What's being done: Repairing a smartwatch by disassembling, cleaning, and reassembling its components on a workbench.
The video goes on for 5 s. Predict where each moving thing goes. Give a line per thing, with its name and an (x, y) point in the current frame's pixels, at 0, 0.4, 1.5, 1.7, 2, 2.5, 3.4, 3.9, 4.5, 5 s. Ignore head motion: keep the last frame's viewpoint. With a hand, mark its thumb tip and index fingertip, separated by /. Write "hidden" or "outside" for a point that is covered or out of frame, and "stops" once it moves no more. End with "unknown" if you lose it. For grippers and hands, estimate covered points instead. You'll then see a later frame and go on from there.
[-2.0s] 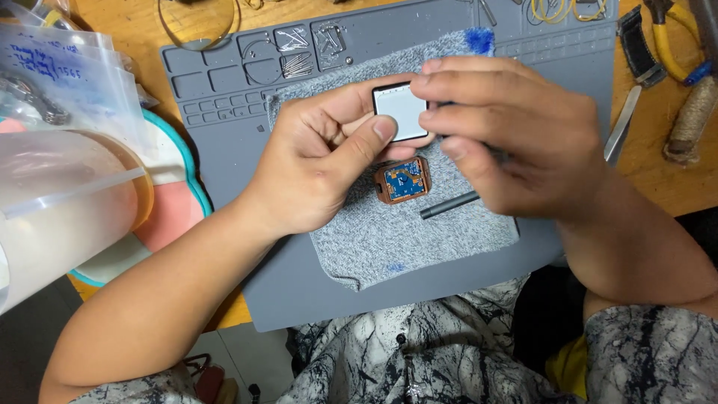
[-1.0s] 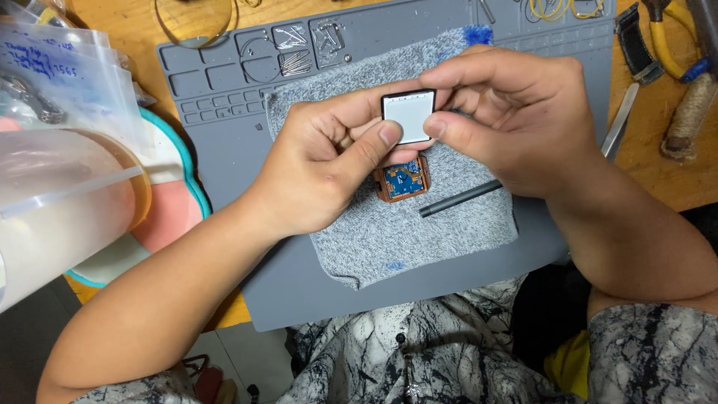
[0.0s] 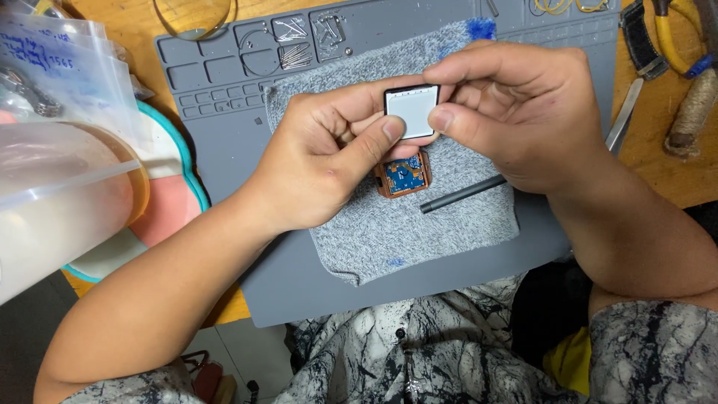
smartwatch display panel, black with white back: (412, 111) (411, 112) (413, 116) (416, 116) (422, 124) (435, 175) (427, 168) (413, 171) (421, 125) (420, 128)
left hand: (401, 124)/(428, 81) (401, 126)/(428, 83) (402, 128)/(428, 90) (404, 129)/(429, 90) (400, 141)/(405, 63) (412, 177)/(441, 144) (411, 162)/(398, 195) (403, 176)/(376, 183) (404, 133)/(415, 130) (405, 133)/(420, 123)
right hand: (432, 114)/(430, 74) (430, 113)/(427, 78) (427, 114)/(430, 87) (428, 115)/(430, 88) (431, 125)/(433, 81) (460, 155)/(450, 151) (460, 157)/(439, 173) (426, 156)/(408, 125) (442, 107)/(441, 83) (441, 107)/(440, 86)

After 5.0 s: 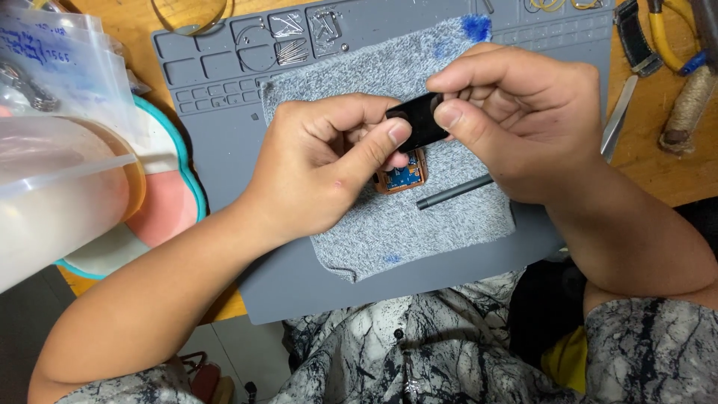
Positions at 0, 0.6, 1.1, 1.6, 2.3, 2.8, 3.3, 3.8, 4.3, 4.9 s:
smartwatch display panel, black with white back: (417, 122) (416, 125) (410, 165) (404, 179) (394, 174) stops
left hand: (402, 127)/(418, 118) (402, 129)/(416, 135) (403, 171)/(387, 183) (371, 195)/(350, 152) (370, 195)/(356, 158) (371, 194)/(357, 155) (375, 194)/(359, 152) (376, 195)/(361, 153) (377, 192)/(361, 154) (373, 166)/(353, 164)
right hand: (438, 102)/(437, 82) (437, 105)/(436, 85) (428, 155)/(421, 144) (420, 177)/(435, 167) (413, 174)/(410, 163) (411, 172)/(406, 161) (411, 173)/(408, 161) (415, 177)/(407, 165) (414, 181)/(406, 165) (408, 182)/(398, 170)

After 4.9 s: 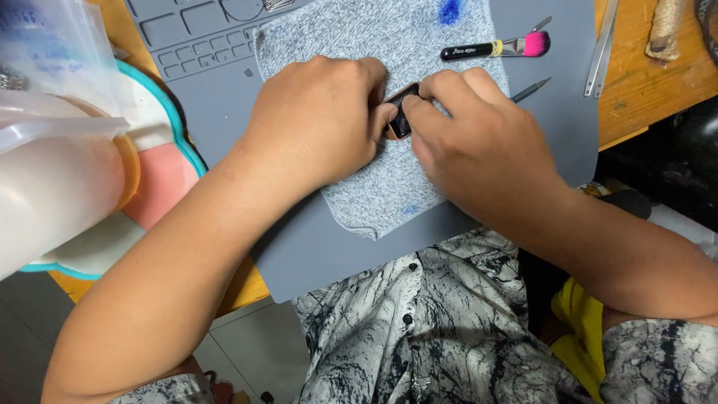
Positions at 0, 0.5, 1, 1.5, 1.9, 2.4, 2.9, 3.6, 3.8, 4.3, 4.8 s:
smartwatch display panel, black with white back: (404, 111) (410, 109) (440, 39) (431, 13) (419, 11) (410, 61) (420, 42) (401, 38) (400, 38) (396, 36) (413, 3)
copper smartwatch case with blue circuit board: (403, 112) (410, 110) (443, 32) (435, 5) (422, 3) (413, 52) (421, 34) (401, 34) (400, 38) (396, 36) outside
left hand: (382, 108)/(360, 111) (387, 108)/(374, 100) (420, 50)/(421, 60) (408, 19)/(425, 5) (412, 29)/(415, 18) outside outside outside outside (384, 65)/(373, 8) (408, 11)/outside
right hand: (422, 115)/(410, 103) (423, 124)/(415, 90) (446, 53)/outside outside outside (424, 60)/(418, 30) (448, 40)/outside (405, 12)/outside (401, 16)/outside (439, 30)/(420, 10) (430, 10)/outside

